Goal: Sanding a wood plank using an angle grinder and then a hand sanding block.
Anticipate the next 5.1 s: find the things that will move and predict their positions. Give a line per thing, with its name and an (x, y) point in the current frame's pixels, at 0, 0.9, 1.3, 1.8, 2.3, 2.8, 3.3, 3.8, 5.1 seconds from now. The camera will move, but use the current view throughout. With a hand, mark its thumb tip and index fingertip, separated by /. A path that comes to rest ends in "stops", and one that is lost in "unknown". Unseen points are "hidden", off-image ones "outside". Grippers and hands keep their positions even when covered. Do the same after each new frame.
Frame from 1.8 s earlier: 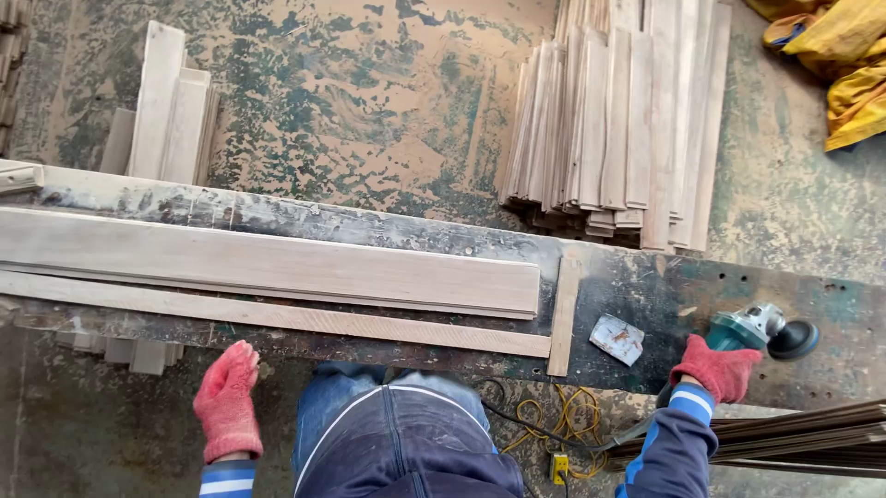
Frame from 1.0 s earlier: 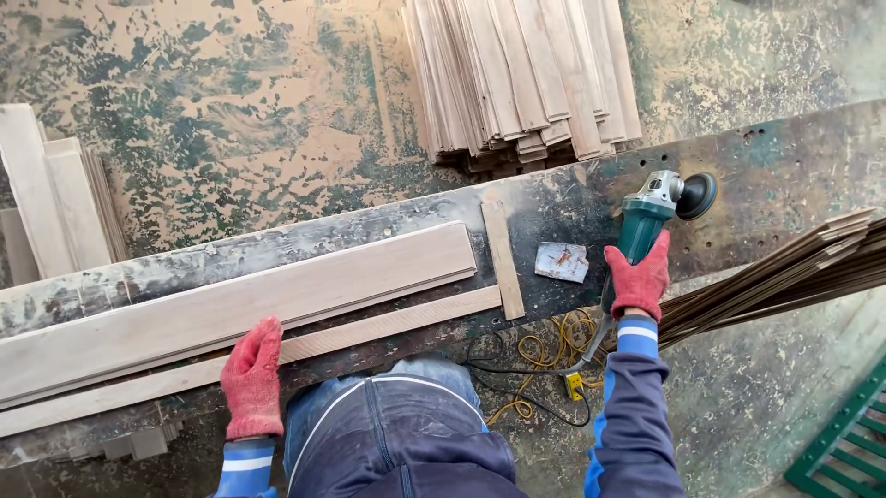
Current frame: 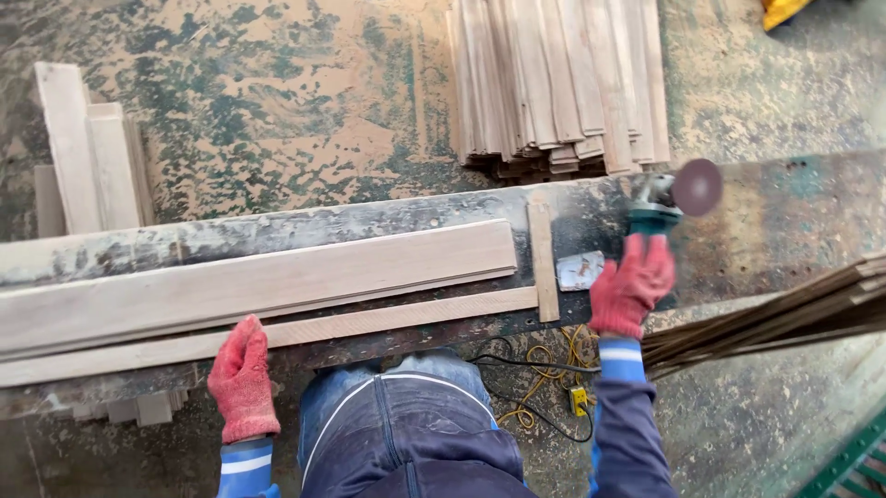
teal angle grinder: (655, 225) (574, 215) stops
small grey-white sanding block: (580, 271) (208, 267) (193, 270) (182, 278) (228, 257) (297, 255) (282, 248) (305, 259) (380, 249)
left hand: (261, 340)/(251, 324) (151, 266)/(125, 230) (149, 264)/(123, 228) (151, 265)/(127, 230) (143, 261)/(121, 226) (144, 261)/(121, 229) (144, 263)/(119, 228) (144, 262)/(116, 228) (140, 265)/(110, 229)
right hand: (606, 262)/(633, 237) (219, 305)/(222, 265) (173, 323)/(217, 272) (172, 342)/(192, 281) (228, 312)/(233, 260) (287, 305)/(308, 259) (283, 297)/(297, 251) (317, 298)/(325, 262) (390, 268)/(398, 258)

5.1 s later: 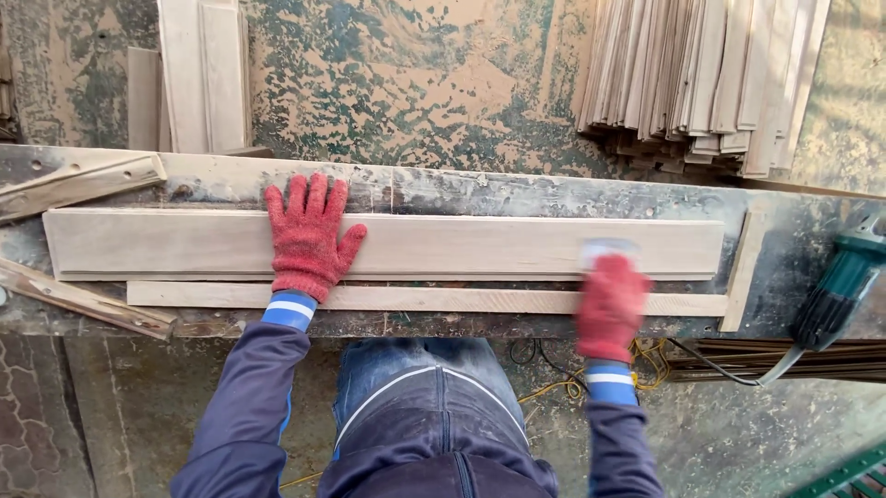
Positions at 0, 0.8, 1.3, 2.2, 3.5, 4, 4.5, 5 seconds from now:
small grey-white sanding block: (609, 256) (466, 244) (482, 244) (629, 219) (616, 254) (502, 246) (420, 247) (413, 247)
left hand: (366, 227)/(343, 182) (368, 225)/(345, 181) (367, 225)/(342, 183) (366, 223)/(344, 180) (367, 218)/(343, 175) (365, 216)/(338, 173) (356, 217)/(330, 173) (338, 221)/(326, 181)
right hand: (594, 272)/(602, 263) (442, 278)/(453, 247) (456, 276)/(466, 242) (593, 231)/(615, 214) (570, 262)/(609, 245) (457, 284)/(485, 246) (382, 300)/(400, 254) (376, 288)/(395, 252)

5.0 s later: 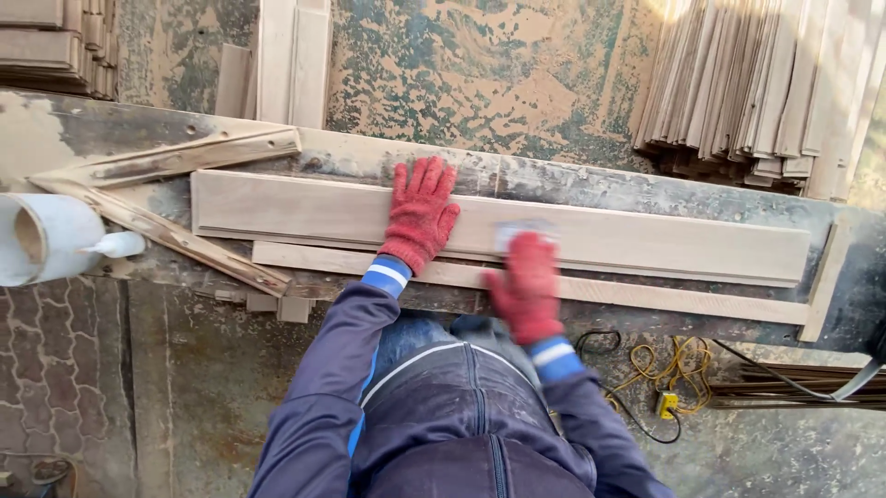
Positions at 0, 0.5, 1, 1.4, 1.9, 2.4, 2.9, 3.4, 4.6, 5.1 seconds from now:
small grey-white sanding block: (525, 238) (466, 233) (443, 234) (439, 234) (453, 237) (488, 231) (488, 225) (650, 239) (459, 248) (533, 246)
left hand: (458, 208)/(453, 171) (340, 207)/(321, 166) (341, 222)/(326, 169) (340, 220)/(325, 167) (341, 222)/(326, 169) (344, 222)/(329, 170) (346, 209)/(322, 170) (348, 201)/(319, 165) (353, 212)/(322, 163) (349, 214)/(325, 161)
right hand: (484, 273)/(508, 241) (430, 260)/(450, 233) (395, 267)/(427, 236) (390, 263)/(424, 236) (430, 266)/(441, 240) (456, 256)/(473, 241) (465, 249)/(477, 223) (646, 251)/(653, 237) (447, 258)/(457, 243) (522, 243)/(523, 242)

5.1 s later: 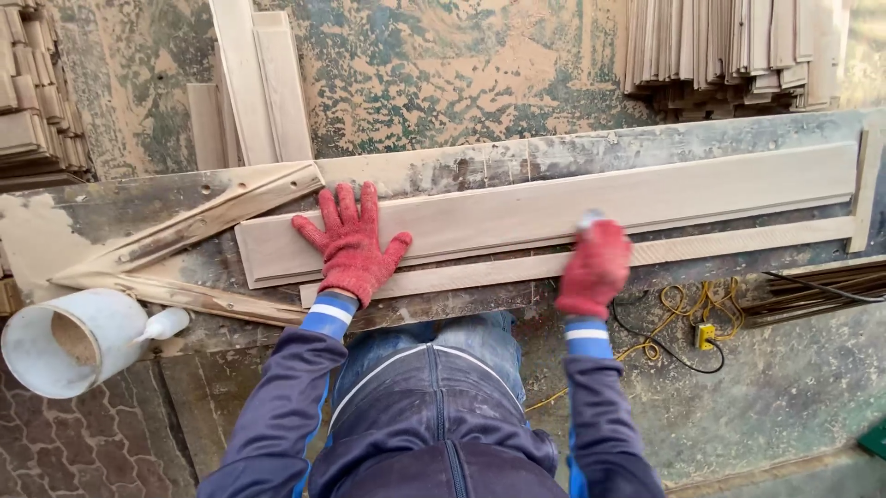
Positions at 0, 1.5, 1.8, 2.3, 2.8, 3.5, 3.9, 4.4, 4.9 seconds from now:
small grey-white sanding block: (592, 224) (753, 175) (627, 205) (681, 181) (763, 173) (859, 162) (873, 150) (853, 173) (806, 170)
left hand: (406, 237)/(366, 188) (446, 220)/(374, 204) (466, 224)/(378, 206) (465, 227)/(377, 213) (468, 227)/(383, 212) stops
right hand: (580, 223)/(580, 222) (733, 176)/(742, 181) (620, 214)/(626, 205) (666, 190)/(681, 180) (742, 174)/(763, 166) (841, 166)/(859, 164) (859, 152)/(863, 153) (836, 174)/(844, 174) (786, 172)/(794, 174)

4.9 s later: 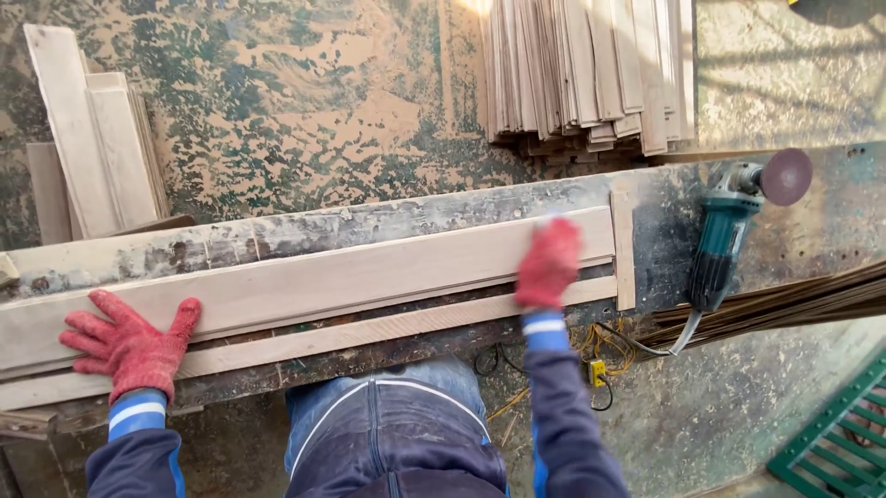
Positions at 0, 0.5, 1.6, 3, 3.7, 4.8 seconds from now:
small grey-white sanding block: (551, 225) (412, 261) (416, 278) (340, 276) (491, 233) (569, 235)
right hand: (536, 227)/(540, 230) (407, 273)/(408, 265) (415, 291)/(409, 277) (328, 297)/(328, 271) (480, 242)/(478, 236) (542, 244)/(552, 240)

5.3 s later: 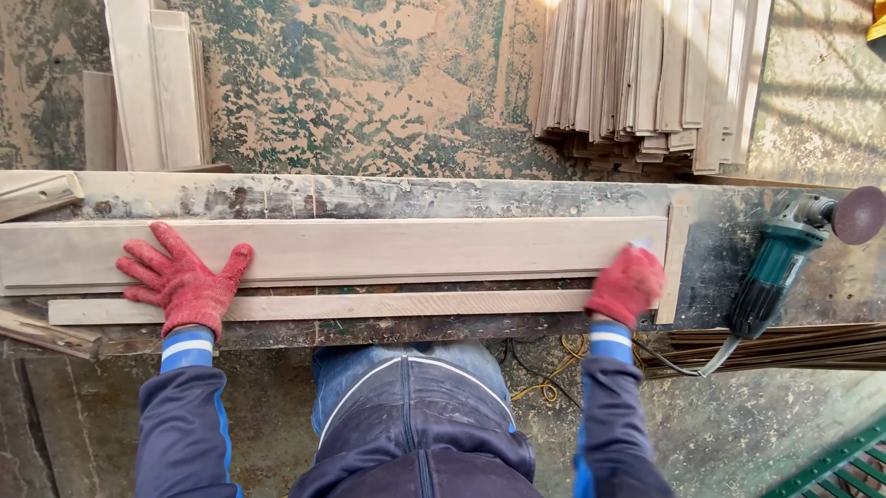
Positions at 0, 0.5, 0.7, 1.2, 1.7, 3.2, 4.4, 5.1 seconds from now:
small grey-white sanding block: (638, 252) (632, 235) (471, 227) (581, 233) (591, 249) (653, 245) (445, 233) (653, 211)
right hand: (618, 246)/(624, 258) (594, 243)/(620, 230) (433, 259)/(478, 225) (530, 241)/(577, 225) (538, 260)/(589, 239) (600, 243)/(643, 237) (423, 271)/(455, 220) (602, 223)/(640, 206)

